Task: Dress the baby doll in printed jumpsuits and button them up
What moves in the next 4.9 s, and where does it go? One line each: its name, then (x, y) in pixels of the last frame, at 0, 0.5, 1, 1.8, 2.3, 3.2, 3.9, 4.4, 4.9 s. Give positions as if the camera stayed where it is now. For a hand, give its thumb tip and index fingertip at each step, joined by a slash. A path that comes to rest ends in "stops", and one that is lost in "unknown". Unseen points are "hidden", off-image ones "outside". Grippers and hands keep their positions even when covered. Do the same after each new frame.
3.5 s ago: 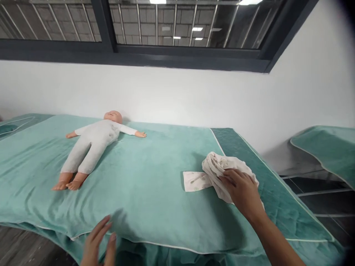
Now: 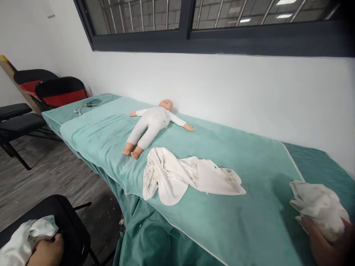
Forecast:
white printed baby shirt: (184, 175) (184, 175) (184, 175) (183, 173) (203, 155) (209, 179) (211, 167) (210, 163) (219, 162)

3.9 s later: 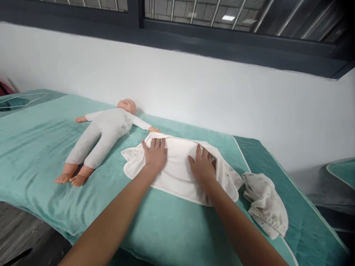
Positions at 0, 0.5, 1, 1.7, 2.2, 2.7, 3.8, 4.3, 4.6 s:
left hand: (165, 148)/(165, 139) (166, 147)/(167, 144) (132, 151)/(127, 146) (122, 140)/(119, 137) (124, 144)/(128, 141) (131, 150)/(136, 145) (145, 178)/(141, 185) (143, 176)/(141, 183) (142, 174)/(139, 181)
right hand: (192, 155)/(199, 145) (190, 152)/(188, 147) (158, 151)/(160, 144) (153, 147)/(156, 142) (158, 147)/(156, 143) (160, 148)/(167, 141) (195, 196)/(194, 199) (195, 192)/(197, 201) (196, 193)/(197, 201)

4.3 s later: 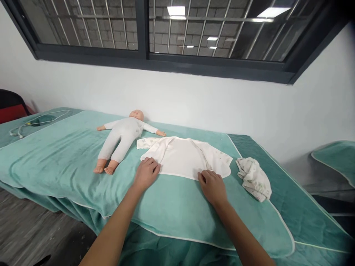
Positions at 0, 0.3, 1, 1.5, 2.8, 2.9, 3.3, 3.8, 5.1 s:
baby doll with white cloth body: (125, 132) (125, 132) (125, 132) (125, 132) (125, 129) (125, 127) (165, 135) (187, 155) (194, 160)
white printed baby shirt: (182, 157) (183, 157) (184, 158) (184, 159) (164, 148) (164, 148) (164, 148) (164, 148) (170, 160)
left hand: (159, 165)/(157, 171) (158, 164)/(156, 170) (155, 161)/(154, 166) (154, 159)/(153, 165) (119, 126)/(122, 131) (119, 124)/(122, 128) (157, 133)/(159, 135) unknown
right hand: (200, 173)/(202, 181) (201, 174)/(202, 180) (228, 157)/(230, 153) (220, 154)/(218, 149) unknown

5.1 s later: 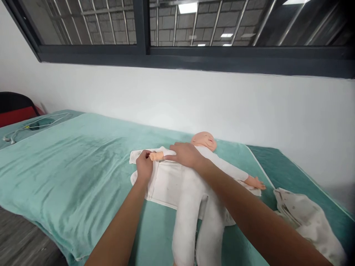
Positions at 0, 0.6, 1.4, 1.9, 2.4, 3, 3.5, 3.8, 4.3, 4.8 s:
baby doll with white cloth body: (201, 185) (194, 184) (198, 178) (187, 175) (192, 181) (183, 168) (181, 170) (178, 167) (181, 180) (181, 180)
white printed baby shirt: (168, 181) (167, 182) (166, 181) (213, 199) (214, 199) (215, 194) (213, 196) (222, 186) (211, 180) (188, 174)
left hand: (153, 154)/(154, 155) (159, 153)/(160, 156) (159, 155)/(160, 155) (176, 143)/(176, 143) (187, 147)/(190, 148) (222, 169)/(223, 166) (207, 158)/(211, 158) (202, 160)/(205, 156) (203, 149)/(208, 151) (180, 153)/(181, 150)
right hand: (164, 155)/(174, 155) (168, 152)/(169, 151) (218, 161)/(219, 164) (201, 166)/(200, 157) (204, 167)/(200, 160) (236, 158)/(236, 159) (226, 169)/(232, 175) (261, 156)/(247, 162) (220, 176)/(209, 162) (199, 174)/(196, 162)

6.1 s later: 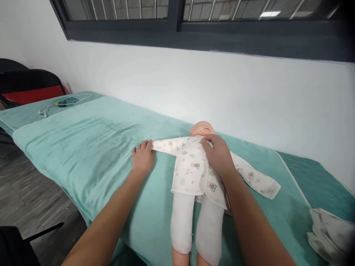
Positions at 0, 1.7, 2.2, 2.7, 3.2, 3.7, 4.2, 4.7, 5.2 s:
white printed baby shirt: (197, 166) (209, 157) (213, 161) (215, 162) (211, 159) (214, 160) (222, 159) (243, 174) (244, 176)
right hand: (204, 139)/(201, 140) (231, 169)/(232, 165) (240, 186)/(240, 175) (235, 196)/(236, 196) (265, 178)/(273, 179) (270, 172)/(274, 166) (226, 182)/(222, 179) (278, 182)/(279, 177) (288, 197)/(286, 191)

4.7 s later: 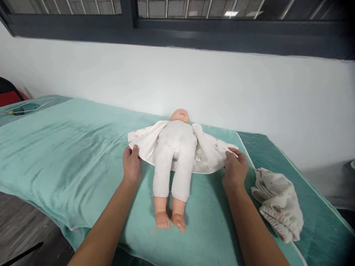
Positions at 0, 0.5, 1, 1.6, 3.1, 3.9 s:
white printed baby shirt: (200, 150) (201, 152) (203, 155) (204, 166) (204, 166) hidden
white printed baby pants: (278, 202) (278, 202) (278, 202) (278, 202) (166, 214) (160, 218)
left hand: (137, 144)/(137, 148) (135, 146)/(129, 146) (134, 151)/(128, 147) (142, 155)/(143, 149) unknown
right hand: (226, 152)/(229, 149) (235, 162)/(235, 159) (236, 174)/(236, 169) (234, 190)/(234, 184) unknown

